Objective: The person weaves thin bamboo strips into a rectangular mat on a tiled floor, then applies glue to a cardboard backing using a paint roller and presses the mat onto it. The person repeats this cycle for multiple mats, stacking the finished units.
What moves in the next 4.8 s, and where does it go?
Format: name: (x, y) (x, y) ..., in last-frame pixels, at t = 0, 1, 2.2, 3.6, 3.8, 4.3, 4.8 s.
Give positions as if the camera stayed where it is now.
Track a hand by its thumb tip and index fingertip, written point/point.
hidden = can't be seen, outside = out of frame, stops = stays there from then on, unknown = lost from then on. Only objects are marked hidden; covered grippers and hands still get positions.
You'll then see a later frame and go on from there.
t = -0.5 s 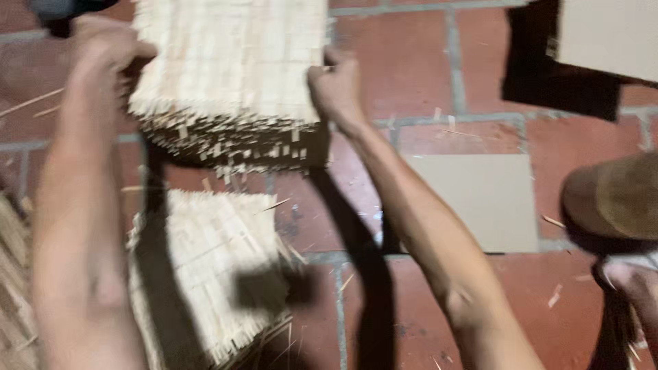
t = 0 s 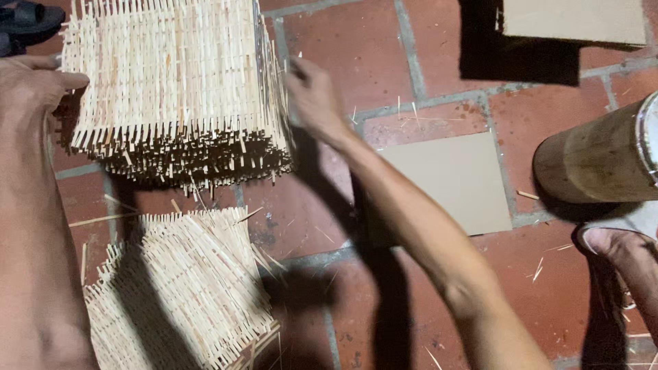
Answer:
tall stack of woven bamboo mats: (173, 87) (236, 98) (236, 98) hidden hidden hidden hidden
woven bamboo mat: (180, 293) (161, 273) outside (430, 307) stops
small thin hand tool: hidden hidden (454, 289) (503, 359) (507, 361) (504, 362) (488, 366)
left hand: (90, 69)/(64, 55) (158, 321)/(138, 332) outside (477, 324)/(485, 297) (478, 324)/(487, 300) (479, 326)/(489, 305) (476, 318)/(489, 294)
right hand: (290, 84)/(292, 68) (442, 295)/(438, 287) (454, 293)/(438, 298) outside outside outside/(511, 368) outside

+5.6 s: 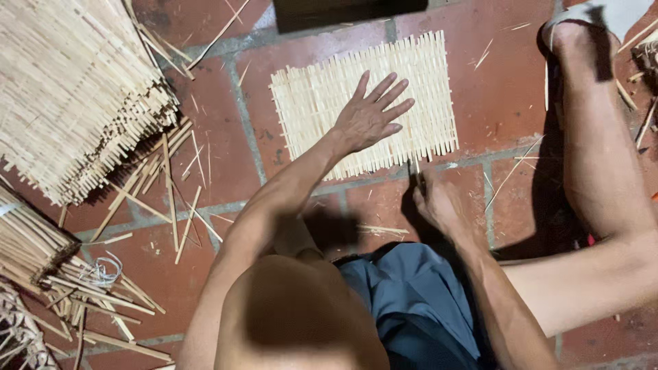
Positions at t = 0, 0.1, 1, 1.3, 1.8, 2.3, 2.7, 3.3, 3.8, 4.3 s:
small thin hand tool: (416, 171) (403, 175) (369, 179) (366, 180) (350, 178) (347, 185) (379, 177) (374, 180) (338, 187) (336, 189)
left hand: (399, 128)/(413, 98) (393, 126)/(405, 95) (373, 126)/(380, 92) (368, 136)/(372, 99) (367, 132)/(372, 96) (368, 135)/(375, 100) (368, 129)/(374, 98) (370, 133)/(380, 104) (355, 136)/(356, 97) (357, 147)/(357, 98)
right hand: (416, 189)/(418, 174) (407, 192)/(410, 181) (373, 196)/(378, 190) (367, 193)/(369, 185) (356, 198)/(361, 189) (346, 194)/(351, 187) (380, 193)/(381, 188) (376, 189)/(379, 183) (341, 198)/(346, 194) (338, 202)/(343, 196)

